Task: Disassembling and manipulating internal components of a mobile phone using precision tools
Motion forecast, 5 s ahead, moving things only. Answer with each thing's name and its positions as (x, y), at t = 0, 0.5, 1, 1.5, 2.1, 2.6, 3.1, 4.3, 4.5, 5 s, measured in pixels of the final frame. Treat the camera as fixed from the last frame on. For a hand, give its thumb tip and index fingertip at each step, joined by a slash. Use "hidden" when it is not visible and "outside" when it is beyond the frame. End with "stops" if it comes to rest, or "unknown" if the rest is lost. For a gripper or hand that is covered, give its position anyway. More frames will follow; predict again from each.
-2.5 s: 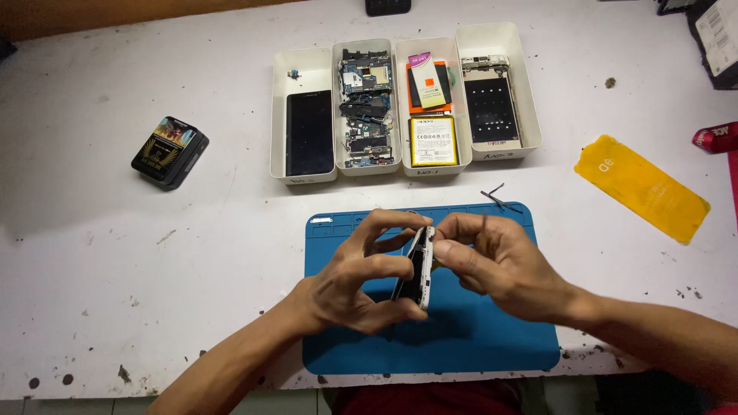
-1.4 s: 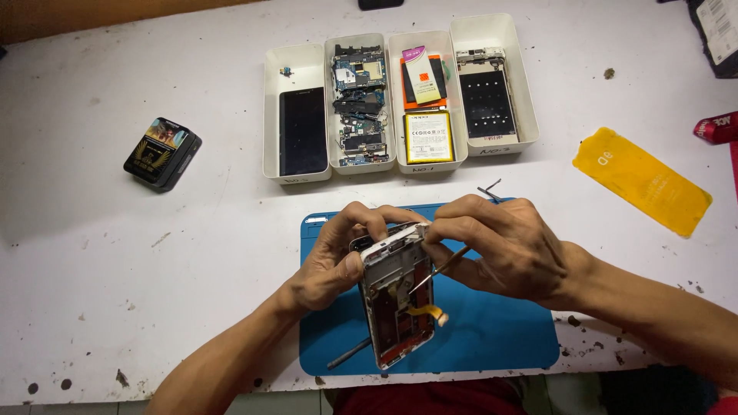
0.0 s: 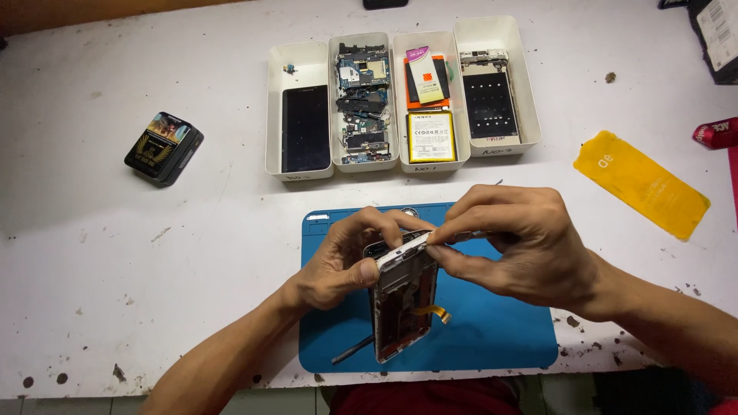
opened white smartphone: (402, 297) (412, 260) (419, 268) (418, 271) (421, 271) (431, 261) (428, 261) (414, 310) (408, 309) (405, 308)
thin metal pry tool: (470, 235) (474, 226) (468, 221) (467, 224) (474, 225) (474, 226) (469, 219) (467, 263) (470, 247) (474, 238)
gray plastic stick: (353, 350) (388, 319) (391, 325) (393, 325) (398, 325) (414, 325) (410, 325) (355, 363) (347, 355) (342, 351)
left hand: (375, 266)/(396, 246) (413, 304)/(411, 264) (418, 312)/(418, 276) (419, 318)/(416, 281) (421, 320)/(418, 280) (445, 307)/(436, 266) (444, 305)/(433, 267) (376, 254)/(402, 244) (371, 248)/(400, 238) (369, 242)/(400, 237)
right hand: (427, 251)/(428, 237) (433, 246)/(427, 242) (436, 249)/(446, 261) (436, 246)/(443, 260) (437, 246)/(441, 257) (433, 267)/(450, 260) (442, 234)/(440, 247) (438, 241)/(444, 229) stops

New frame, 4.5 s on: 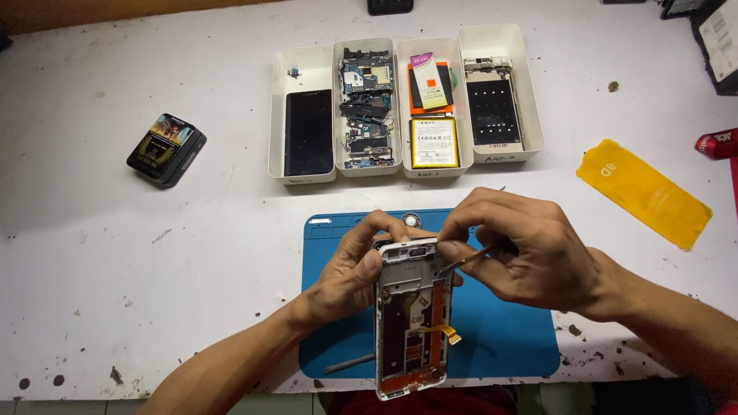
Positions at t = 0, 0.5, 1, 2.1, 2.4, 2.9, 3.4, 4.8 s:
opened white smartphone: (412, 317) (409, 316) (409, 307) (419, 300) (419, 303) (414, 308) (411, 303) (396, 303)
thin metal pry tool: (475, 256) (479, 246) (484, 235) (486, 281) (482, 277) (484, 263) (487, 238) (479, 219)
gray plastic stick: (349, 363) (344, 358) (351, 356) (376, 362) (373, 366) (362, 362) (354, 345) (327, 317)
left hand: (376, 254)/(404, 245) (373, 249)/(404, 244) (377, 256)/(404, 242) (406, 276)/(417, 253) (398, 274)/(414, 252) (388, 273)/(411, 253) (382, 261)/(407, 248) (379, 221)/(404, 231)
right hand: (442, 244)/(446, 234) (443, 243)/(444, 239) (436, 253)/(438, 242) (461, 257)/(449, 243) (456, 253)/(447, 235) (445, 244)/(446, 243) (441, 259)/(435, 236) (437, 230)/(431, 242)

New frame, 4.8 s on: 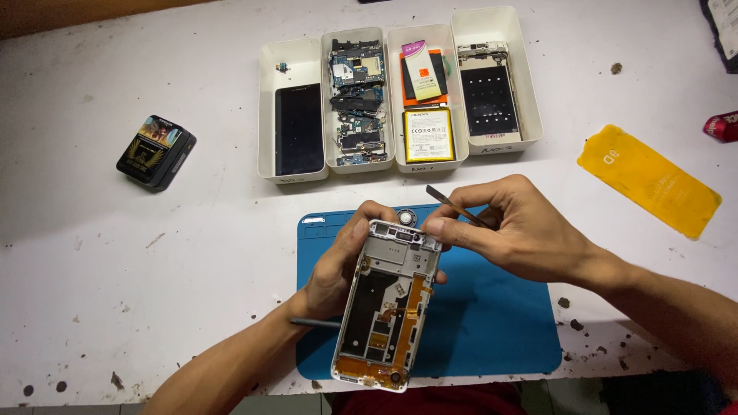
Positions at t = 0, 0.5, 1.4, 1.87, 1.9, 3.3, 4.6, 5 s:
opened white smartphone: (386, 305) (395, 279) (425, 304) (447, 320) (447, 320) (460, 307) (429, 320) (421, 316)
thin metal pry tool: (470, 217) (523, 231) (457, 247) stops
gray plastic stick: (316, 323) (335, 339) (381, 378) (412, 401) (412, 403) (439, 384) (384, 384) (367, 353)
left hand: (367, 221)/(394, 231) (362, 227)/(382, 223) (415, 331)/(424, 291) (452, 391)/(449, 326) (453, 391)/(449, 326) (465, 362)/(466, 327) (380, 278)/(398, 259) (384, 257)/(418, 248)
right hand: (428, 229)/(422, 241) (510, 248)/(493, 219) (476, 302)/(453, 277) (463, 304)/(472, 293) (463, 304)/(472, 294) (468, 282)/(460, 271) (459, 280)/(463, 227) (456, 268)/(451, 239)

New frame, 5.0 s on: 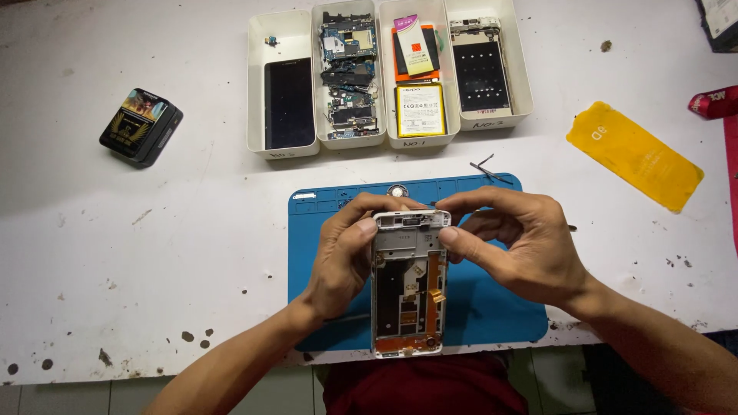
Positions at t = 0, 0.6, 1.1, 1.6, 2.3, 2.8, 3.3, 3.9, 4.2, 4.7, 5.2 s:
opened white smartphone: (409, 284) (407, 294) (406, 294) (407, 294) (406, 284) (406, 271) (408, 258) (414, 263) (413, 263) (412, 270) (425, 271)
gray plastic stick: (355, 317) (346, 328) (345, 328) hidden hidden hidden hidden hidden hidden hidden (437, 360)
left hand: (373, 223)/(407, 216) (401, 228)/(412, 225) (398, 227)/(408, 224) (396, 234)/(409, 222) (400, 241)/(407, 230) (408, 255)/(409, 244) (407, 265)/(400, 250) (410, 271)/(411, 264) (411, 271)/(409, 272) (419, 304)/(412, 270) (423, 302)/(425, 284)
right hand: (445, 237)/(439, 210) (436, 232)/(428, 223) (426, 233)/(423, 212) (431, 231)/(435, 221) (428, 241)/(435, 228) (421, 262)/(430, 232) (429, 253)/(440, 238) (431, 257)/(434, 254) (433, 250)/(438, 258) (430, 240)/(430, 251) (434, 243)/(432, 255)

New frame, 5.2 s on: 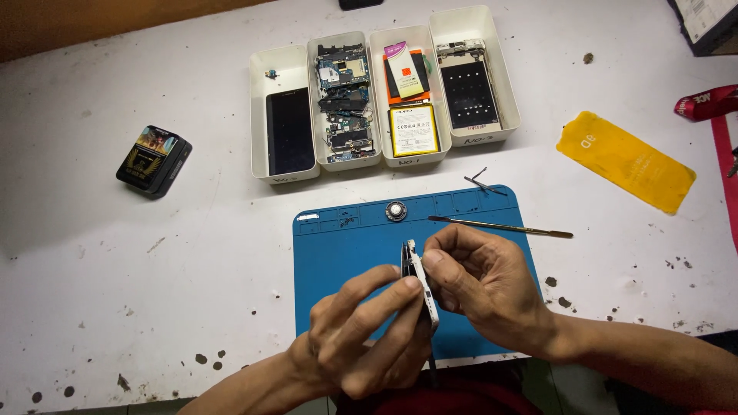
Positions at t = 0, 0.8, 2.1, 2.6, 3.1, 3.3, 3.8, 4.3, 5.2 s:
opened white smartphone: (420, 285) (430, 301) (416, 333) (422, 331) (420, 329) (418, 328) (424, 327) (418, 329) (423, 326)
gray plastic stick: (434, 371) (442, 367) (356, 394) (379, 396) (383, 397) (383, 395) (412, 397) (386, 394) (399, 392)
left hand: (417, 315)/(419, 298) (437, 333)/(427, 317) (380, 275)/(400, 261) (390, 275)/(404, 261) (389, 276)/(402, 263) (389, 273)/(401, 261) (404, 283)/(408, 270) (401, 287)/(413, 271) (403, 288)/(416, 273)
right hand: (428, 257)/(428, 269) (431, 274)/(438, 286) (434, 252)/(440, 247) (435, 249)/(438, 248) (433, 250)/(438, 245) (431, 250)/(438, 243) (440, 260)/(430, 256) (443, 269)/(435, 256) (439, 266)/(434, 257)

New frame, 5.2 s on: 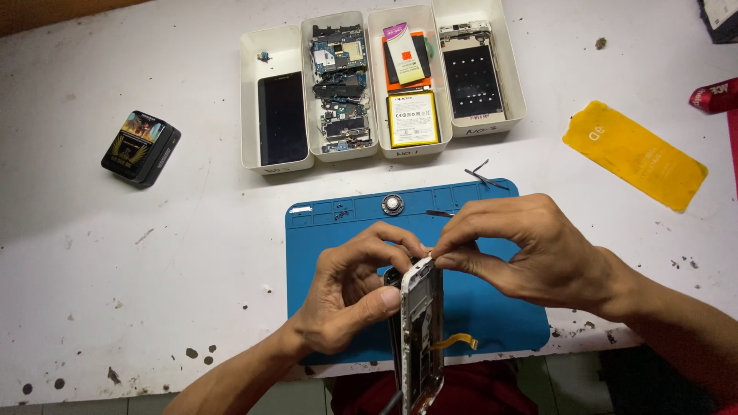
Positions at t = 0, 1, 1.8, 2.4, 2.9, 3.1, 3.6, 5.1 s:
opened white smartphone: (419, 332) (431, 294) (437, 297) stops
gray plastic stick: (391, 403) (426, 362) (427, 363) (430, 364) (432, 365) (432, 364) hidden (424, 363)
left hand: (397, 292)/(412, 276) (431, 335)/(429, 316) (439, 341)/(438, 319) (440, 333)/(443, 324) (444, 336)/(444, 319) (438, 337)/(441, 316) (443, 338)/(419, 280) (441, 330)/(432, 307)
right hand: (436, 268)/(432, 259) (445, 280)/(436, 273) (455, 280)/(441, 282) (448, 278)/(440, 279) (463, 266)/(450, 243) (470, 318)/(453, 226) (453, 358)/(455, 232) (451, 354)/(453, 260)

